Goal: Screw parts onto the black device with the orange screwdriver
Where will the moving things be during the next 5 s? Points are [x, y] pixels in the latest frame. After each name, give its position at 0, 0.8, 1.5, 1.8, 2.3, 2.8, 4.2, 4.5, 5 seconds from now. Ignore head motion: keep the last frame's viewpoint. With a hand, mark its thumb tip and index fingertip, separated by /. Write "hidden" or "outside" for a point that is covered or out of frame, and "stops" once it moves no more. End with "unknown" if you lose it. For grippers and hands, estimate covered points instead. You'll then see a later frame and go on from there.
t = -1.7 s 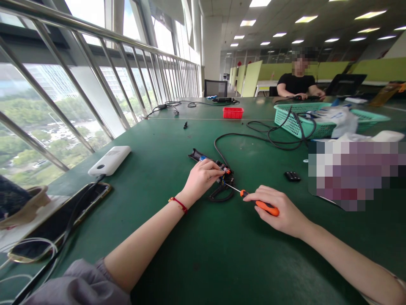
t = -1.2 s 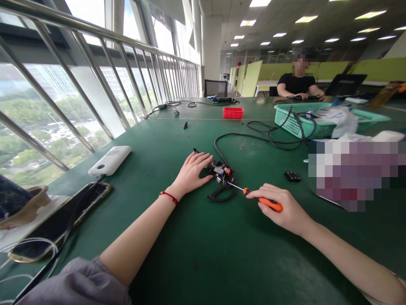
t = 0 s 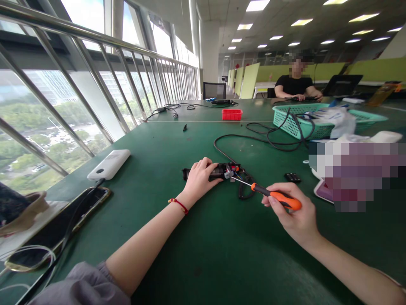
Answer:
orange and black screwdriver: [266, 192] [260, 192] [259, 193] [260, 196] [260, 191] [259, 199] [259, 195] [262, 198] [270, 194]
right hand: [268, 198]/[268, 193] [271, 199]/[261, 192] [269, 203]/[273, 191] [265, 204]/[268, 194] [269, 202]/[274, 191] [262, 207]/[264, 199] [264, 204]/[268, 193] [267, 201]/[263, 199] [278, 196]/[273, 197]

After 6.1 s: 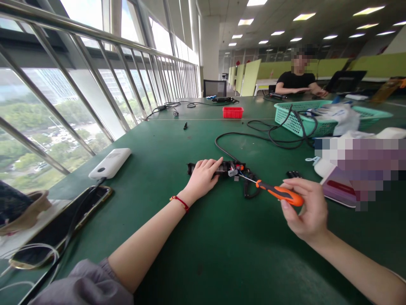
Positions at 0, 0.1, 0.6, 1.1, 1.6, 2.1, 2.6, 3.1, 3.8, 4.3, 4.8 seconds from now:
orange and black screwdriver: [270, 189] [269, 193] [269, 192] [269, 191] [269, 184] [268, 192] [268, 193] [265, 189] [266, 192] [252, 208] [249, 213]
black corded device: [221, 169] [221, 169] [220, 169] [220, 169] [220, 169] [221, 169] [220, 168] [220, 169] [221, 169] [220, 169] [149, 163]
left hand: [216, 174]/[224, 159] [216, 174]/[224, 159] [216, 174]/[223, 159] [216, 174]/[223, 159] [216, 174]/[224, 159] [216, 174]/[224, 160] [216, 174]/[224, 160] [216, 174]/[224, 160] [219, 175]/[224, 160] [215, 177]/[214, 166] [151, 170]/[143, 166]
right hand: [282, 199]/[285, 182] [280, 198]/[276, 189] [280, 198]/[278, 188] [277, 198]/[277, 187] [278, 195]/[283, 183] [276, 197]/[279, 189] [273, 199]/[274, 191] [272, 199]/[280, 190] [272, 201]/[274, 194] [254, 222]/[247, 216] [255, 227]/[244, 221]

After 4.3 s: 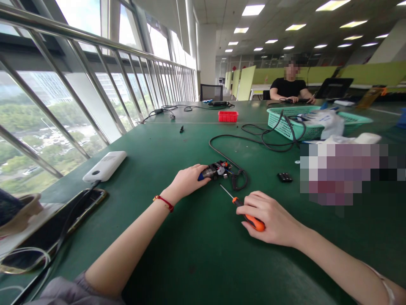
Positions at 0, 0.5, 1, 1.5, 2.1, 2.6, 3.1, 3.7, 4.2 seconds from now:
orange and black screwdriver: [243, 209] [241, 214] [240, 212] [249, 194] [249, 188] stops
black corded device: [213, 171] [145, 166] [121, 167] [154, 161] [214, 170] stops
left hand: [209, 179]/[208, 168] [147, 173]/[139, 169] [121, 173]/[114, 165] [154, 168]/[152, 160] [208, 170]/[205, 161] [142, 167]/[148, 161] [151, 172]/[156, 176] [223, 202]/[221, 200] [223, 202]/[222, 202]
right hand: [245, 222]/[239, 217] [246, 227]/[236, 222] [245, 226]/[236, 220] [250, 206]/[244, 200] [248, 199]/[243, 189] stops

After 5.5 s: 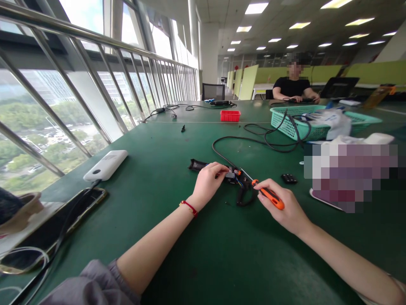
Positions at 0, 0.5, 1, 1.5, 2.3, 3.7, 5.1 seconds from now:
orange and black screwdriver: [263, 191] [263, 190] [262, 195] [262, 194] [261, 194] [263, 193] [262, 200]
left hand: [224, 172]/[230, 173] [220, 178]/[230, 175] [211, 195]/[217, 180] [222, 206]/[224, 207] [230, 181]/[230, 181] [228, 180]/[227, 182] [225, 182]/[224, 167]
right hand: [259, 196]/[257, 194] [258, 196]/[256, 193] [259, 200]/[256, 198] [258, 200]/[255, 198] [258, 200]/[255, 197] [260, 201]/[255, 195] [263, 206]/[265, 205]

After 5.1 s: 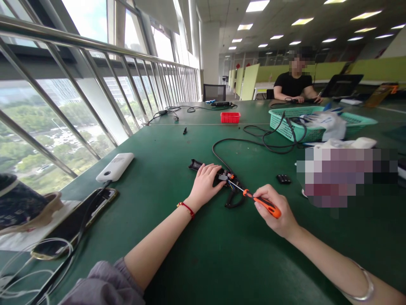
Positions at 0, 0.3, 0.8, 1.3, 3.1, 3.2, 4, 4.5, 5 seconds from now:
orange and black screwdriver: [255, 198] [255, 199] [255, 200] [256, 199] hidden [224, 167] [233, 178] [250, 188] [254, 194]
left hand: [224, 182]/[223, 168] [225, 182]/[223, 169] [224, 181]/[223, 169] [225, 181]/[222, 169] [224, 181]/[223, 172] [224, 181]/[223, 171] [225, 181]/[223, 170] [224, 181]/[223, 170] [199, 165]/[196, 148]

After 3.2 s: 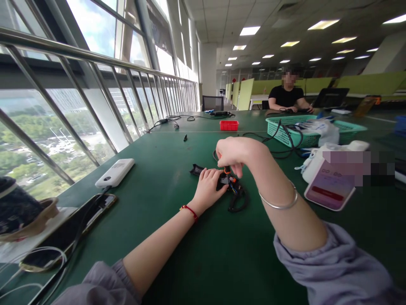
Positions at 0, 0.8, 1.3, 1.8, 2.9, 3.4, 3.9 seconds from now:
orange and black screwdriver: [227, 169] [236, 179] [254, 189] [258, 196] stops
left hand: [227, 185]/[225, 175] [227, 185]/[225, 174] [226, 185]/[225, 174] [201, 169]/[199, 152] unknown
right hand: [223, 169]/[223, 171] [242, 176]/[245, 184] [263, 183]/[258, 182] [267, 200]/[263, 192] [260, 206]/[263, 194] [262, 203]/[268, 190] [261, 204]/[266, 192]

